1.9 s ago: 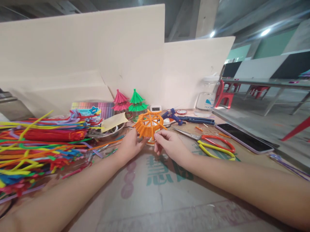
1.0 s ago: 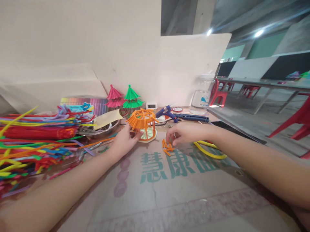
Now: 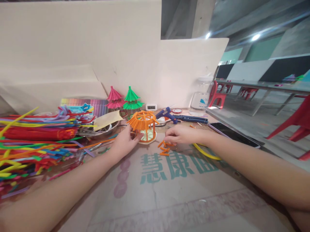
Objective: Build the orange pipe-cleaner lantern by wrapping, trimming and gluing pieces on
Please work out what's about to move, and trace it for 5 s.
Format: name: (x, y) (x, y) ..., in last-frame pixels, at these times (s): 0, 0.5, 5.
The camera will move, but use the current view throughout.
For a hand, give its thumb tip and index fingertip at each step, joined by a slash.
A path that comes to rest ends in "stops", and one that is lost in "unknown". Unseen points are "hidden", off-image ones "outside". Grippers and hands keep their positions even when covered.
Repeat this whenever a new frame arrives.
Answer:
blue hot glue gun: (166, 113) (166, 113) (173, 130)
left hand: (144, 133)/(139, 131) (143, 134)/(138, 130) (138, 131)/(137, 123)
right hand: (166, 139)/(173, 145) (177, 140)/(183, 143) (167, 135)/(170, 131)

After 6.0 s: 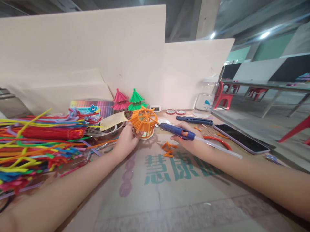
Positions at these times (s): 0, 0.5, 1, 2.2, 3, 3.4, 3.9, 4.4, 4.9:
orange pipe-cleaner lantern: (144, 122) (145, 122) (145, 122) (144, 123) (143, 124) (143, 124) (144, 123) (146, 124) (150, 125)
blue hot glue gun: (177, 131) (178, 131) (178, 131) (176, 132) (165, 115) (167, 115) (170, 114) stops
short orange pipe-cleaner piece: (173, 146) (173, 146) (173, 146) (173, 146) (173, 146) (173, 146) (171, 147) (164, 127) (165, 130)
right hand: (171, 136)/(174, 131) (170, 136)/(173, 132) (171, 136)/(174, 131) (170, 139)/(172, 133) (166, 118)/(167, 118) (174, 121)/(174, 118) (175, 147)/(175, 149) (168, 135)/(165, 132) (168, 136)/(167, 140)

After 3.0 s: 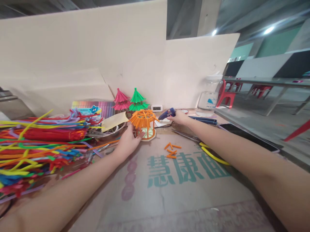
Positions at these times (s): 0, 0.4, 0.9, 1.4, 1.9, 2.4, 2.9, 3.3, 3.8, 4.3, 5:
orange pipe-cleaner lantern: (144, 124) (145, 124) (146, 124) (148, 124) (152, 125) (153, 126) (152, 126) (153, 127) (154, 127) (154, 128) (154, 130)
short orange pipe-cleaner piece: (176, 147) (176, 147) (175, 148) (167, 128) (167, 130) (167, 130) (167, 131) (167, 131) (167, 130) hidden hidden
left hand: (144, 132)/(140, 129) (144, 132)/(140, 128) (146, 133)/(142, 126) (146, 134)/(144, 128) (147, 138)/(146, 129) (146, 138)/(146, 129) (147, 137)/(146, 129) (148, 138)/(147, 130) (148, 138)/(147, 131) (149, 138)/(149, 128) (152, 138)/(150, 130)
right hand: (168, 118)/(170, 117) (176, 120)/(176, 118) (179, 148)/(178, 150) (171, 135)/(168, 133) (171, 136)/(170, 141) (169, 136)/(173, 144) (168, 133)/(171, 138) (167, 135)/(169, 140) (166, 135)/(171, 140) (174, 130)/(170, 125) (173, 137)/(165, 126)

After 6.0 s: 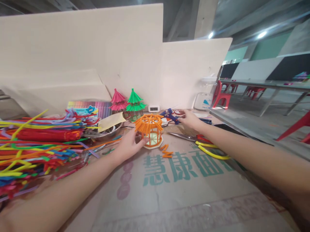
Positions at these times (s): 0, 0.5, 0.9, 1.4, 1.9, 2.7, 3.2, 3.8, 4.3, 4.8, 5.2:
orange pipe-cleaner lantern: (150, 130) (151, 131) (150, 129) (148, 127) (147, 125) stops
blue hot glue gun: (169, 115) (165, 114) (175, 110) (177, 137) (177, 137) (176, 137) (176, 138) (176, 138) (175, 141) stops
left hand: (148, 138)/(146, 133) (146, 137)/(144, 136) (146, 136)/(143, 134) (145, 135)/(143, 127) (142, 135)/(142, 128) (142, 135)/(142, 129) (142, 135)/(141, 130) (142, 135)/(141, 128) stops
right hand: (178, 118)/(177, 113) (166, 120)/(167, 117) (173, 114)/(172, 114) (169, 141)/(172, 140) (169, 143)/(173, 137) (169, 143)/(171, 136) (168, 144)/(171, 137) (168, 145)/(170, 137) (168, 146)/(169, 138) stops

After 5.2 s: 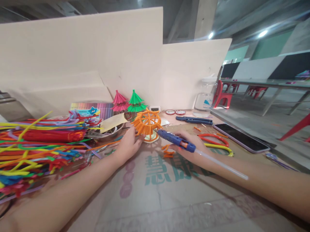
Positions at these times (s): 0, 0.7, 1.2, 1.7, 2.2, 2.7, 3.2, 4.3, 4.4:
blue hot glue gun: (176, 140) (176, 139) (177, 139) (176, 139) (176, 141) (181, 117) (167, 115) (170, 115) (170, 115)
right hand: (170, 147)/(169, 138) (170, 146)/(170, 136) (170, 146)/(170, 135) (171, 146)/(170, 136) (170, 148)/(169, 138) (176, 121)/(176, 123) (166, 120)/(169, 119) (170, 147)/(169, 149) (169, 146)/(169, 148)

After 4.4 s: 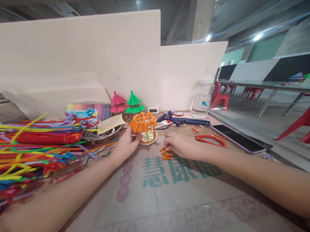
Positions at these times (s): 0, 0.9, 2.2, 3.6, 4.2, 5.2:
short orange pipe-cleaner piece: (165, 151) (159, 130) (157, 133) (156, 135) hidden hidden
right hand: (168, 147)/(167, 149) (158, 135)/(158, 142) (157, 138)/(160, 150) (154, 139)/(158, 145) (151, 147)/(156, 149) (157, 140)/(156, 130)

